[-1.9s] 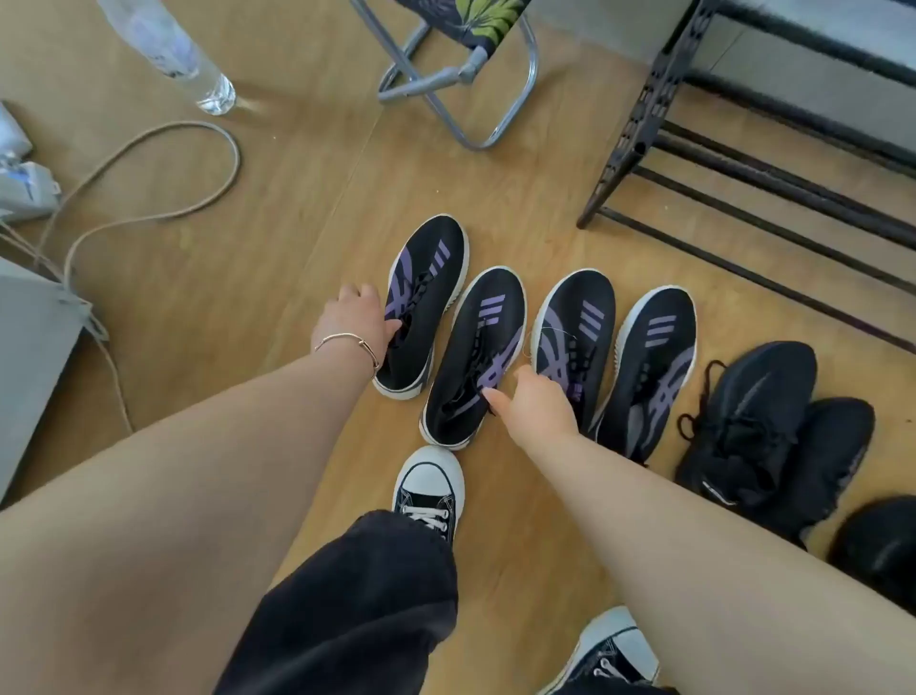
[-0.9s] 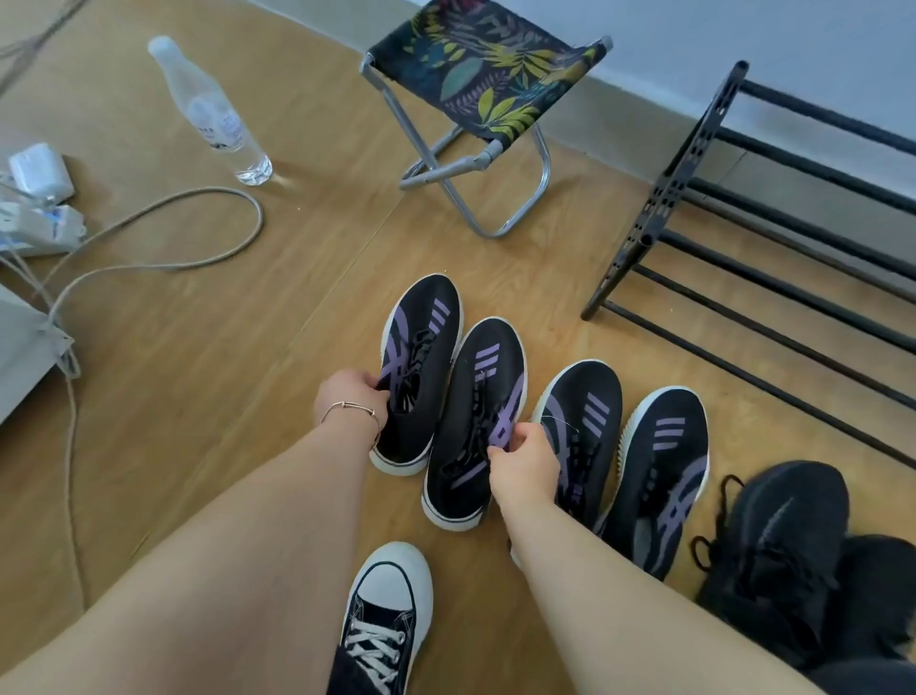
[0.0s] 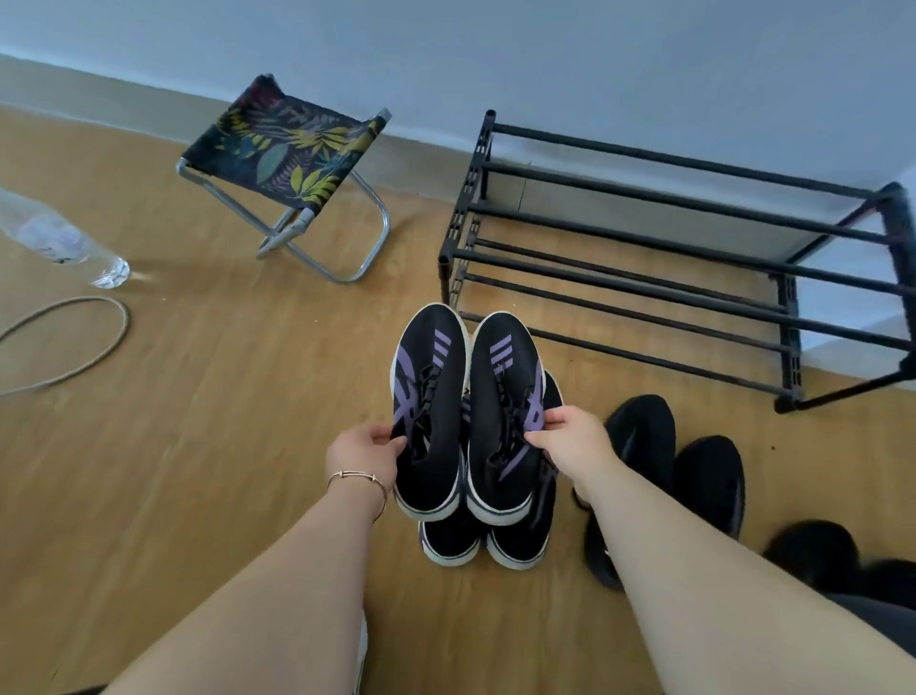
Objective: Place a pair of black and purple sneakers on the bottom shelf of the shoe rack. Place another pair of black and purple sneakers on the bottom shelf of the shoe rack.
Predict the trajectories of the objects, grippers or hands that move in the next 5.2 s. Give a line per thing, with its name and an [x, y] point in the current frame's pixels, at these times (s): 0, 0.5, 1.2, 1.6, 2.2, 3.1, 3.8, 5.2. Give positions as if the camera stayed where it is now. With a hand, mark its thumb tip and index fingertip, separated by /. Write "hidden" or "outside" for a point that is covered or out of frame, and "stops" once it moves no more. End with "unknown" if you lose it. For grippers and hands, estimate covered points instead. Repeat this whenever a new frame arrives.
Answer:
black and purple sneaker: [429, 408] [500, 366] [530, 280] [522, 273] stops
black and purple sneaker: [505, 416] [567, 385] [587, 303] [579, 293] [581, 289] [582, 281] stops
black and purple sneaker: [452, 533] [452, 533] [452, 533] [452, 533] [452, 533] [452, 533] [462, 457] [546, 441]
black and purple sneaker: [527, 530] [527, 530] [527, 530] [527, 530] [527, 530] [527, 530] [524, 464] [598, 453]
left hand: [402, 437]/[399, 433] [475, 374]/[471, 371] [509, 285]/[499, 292] [498, 282]/[489, 291] [501, 303]/[492, 280] [471, 468]/[441, 423] [442, 474]/[423, 473] [508, 444]/[500, 442]
right hand: [527, 438]/[533, 423] [591, 403]/[593, 393] [610, 313]/[612, 310] [600, 311]/[598, 306] [586, 331]/[606, 313] [535, 485]/[559, 455] [534, 493]/[555, 491] [634, 472]/[629, 480]

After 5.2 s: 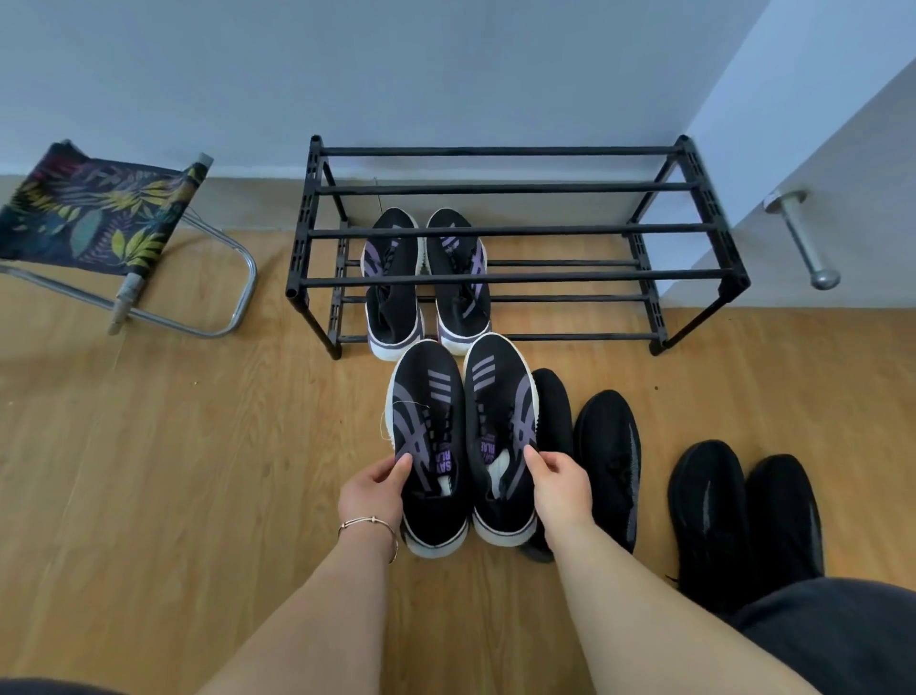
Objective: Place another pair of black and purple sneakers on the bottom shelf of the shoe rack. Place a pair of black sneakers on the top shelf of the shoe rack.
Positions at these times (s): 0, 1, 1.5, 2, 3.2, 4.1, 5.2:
black and purple sneaker: [428, 444] [548, 354] [552, 304] [553, 285] [546, 282] stops
black and purple sneaker: [502, 437] [625, 345] [623, 307] [615, 285] [600, 283] [601, 269] [601, 269]
black lace-up sneaker: [551, 430] [551, 430] [551, 430] [551, 430] [551, 430] [551, 430] [542, 458]
left hand: [405, 456]/[402, 455] [546, 363]/[531, 364] [541, 310]/[530, 310] [548, 289]/[542, 309] [534, 308]/[520, 294] [541, 339]/[525, 298] [513, 483]/[500, 465]
right hand: [530, 447]/[531, 454] [666, 349]/[659, 364] [651, 321]/[646, 326] [645, 296]/[638, 298] [632, 301]/[633, 295] [633, 339]/[650, 313] [625, 514]/[640, 481]

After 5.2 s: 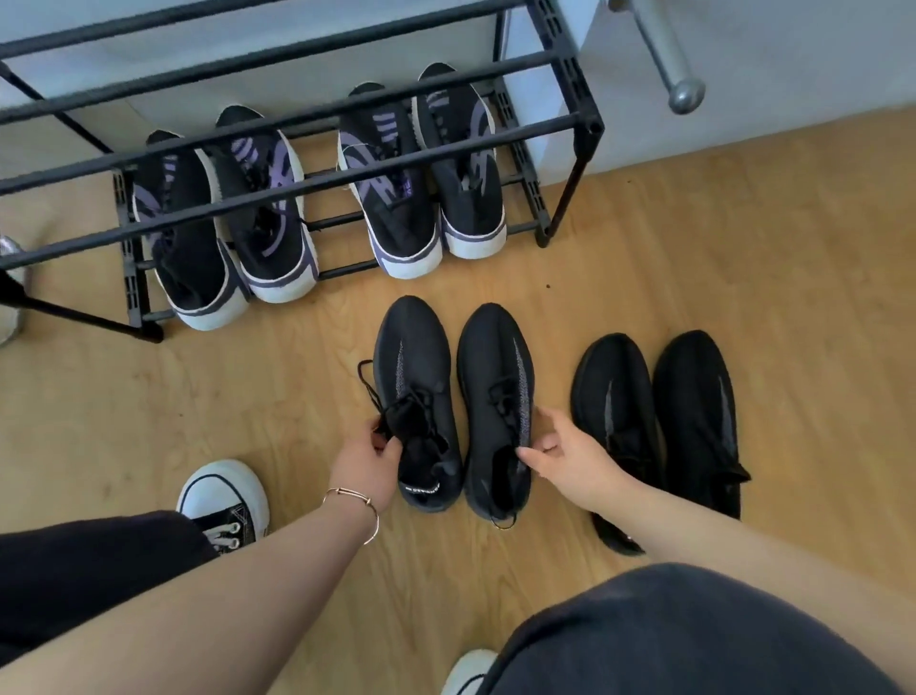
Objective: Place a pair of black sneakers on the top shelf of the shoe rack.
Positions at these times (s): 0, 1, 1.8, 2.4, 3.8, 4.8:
black lace-up sneaker: [417, 404] [421, 382] [345, 199] [211, 166] [240, 201] [233, 184]
black lace-up sneaker: [497, 410] [514, 395] [419, 155] [200, 92] [165, 111] [160, 132]
left hand: [392, 438]/[381, 419] [403, 461]/[391, 418] [218, 226]/[197, 186] outside outside outside
right hand: [516, 445]/[538, 399] [554, 457]/[555, 428] [456, 196]/[468, 181] [181, 81]/[221, 90] [165, 96]/[164, 109] [116, 11]/outside

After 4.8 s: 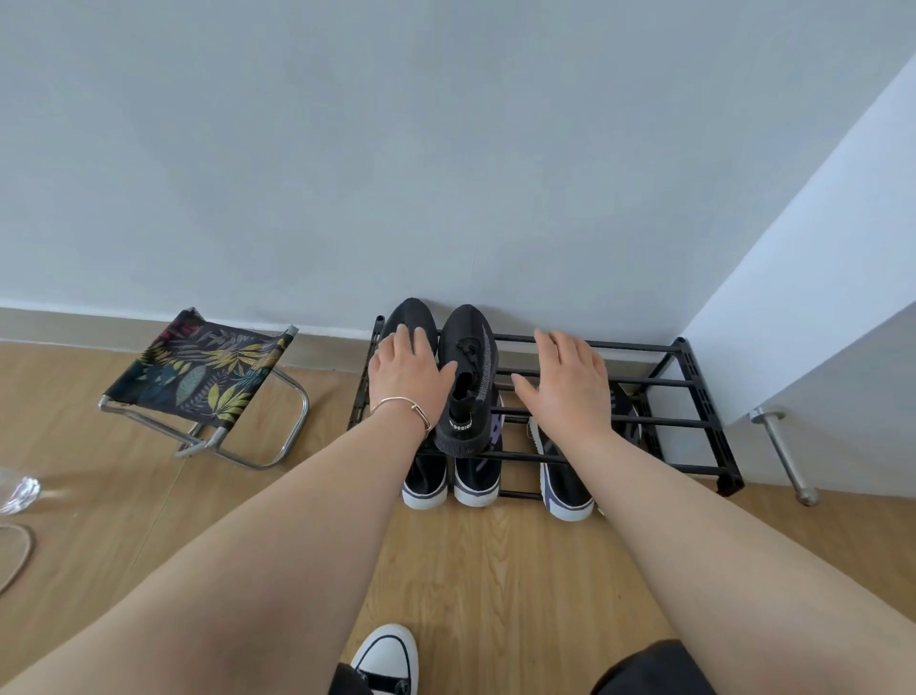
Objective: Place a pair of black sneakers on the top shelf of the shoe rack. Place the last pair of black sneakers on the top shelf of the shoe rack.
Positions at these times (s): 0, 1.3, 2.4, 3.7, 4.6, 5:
black lace-up sneaker: outside outside outside outside [697, 511] [610, 425]
black lace-up sneaker: outside outside outside outside [773, 528] [676, 433]
left hand: [450, 359]/[415, 325] [760, 547]/[750, 493] outside [805, 652]/[771, 608] [629, 480]/[597, 453] [570, 413]/[543, 400]
right hand: [517, 378]/[545, 336] [894, 625]/outside outside outside [775, 520]/[776, 532] [684, 422]/[685, 435]

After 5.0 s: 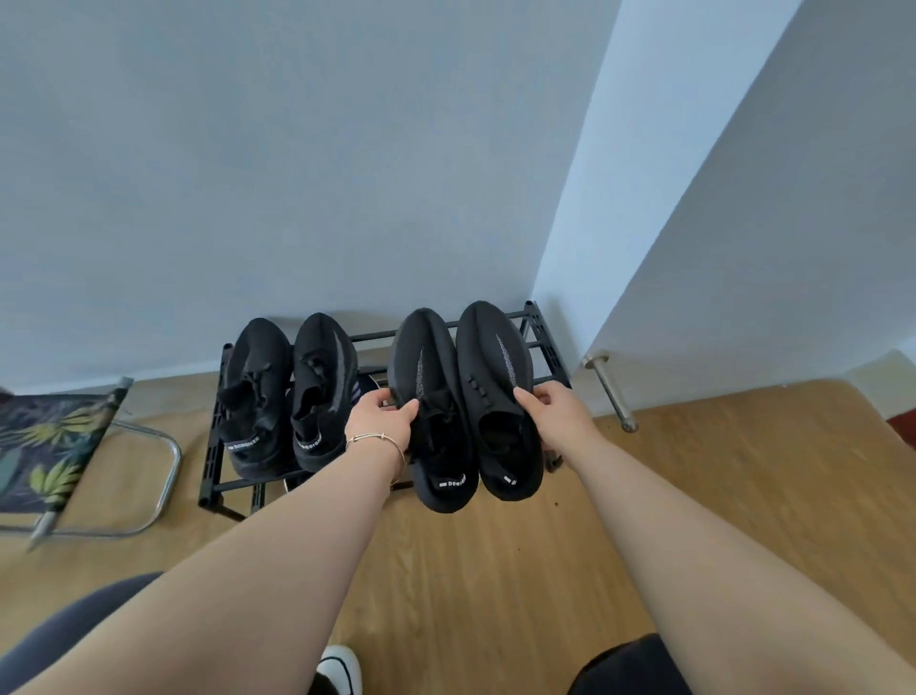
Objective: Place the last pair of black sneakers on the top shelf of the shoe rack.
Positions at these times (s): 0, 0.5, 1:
black lace-up sneaker: [432, 410] [418, 388] [414, 367]
black lace-up sneaker: [499, 400] [474, 377] [475, 364]
left hand: [417, 401]/[398, 393] [404, 383]/[402, 387] [408, 359]/[399, 366]
right hand: [513, 385]/[525, 394] [492, 356]/[501, 375] [495, 348]/[502, 370]

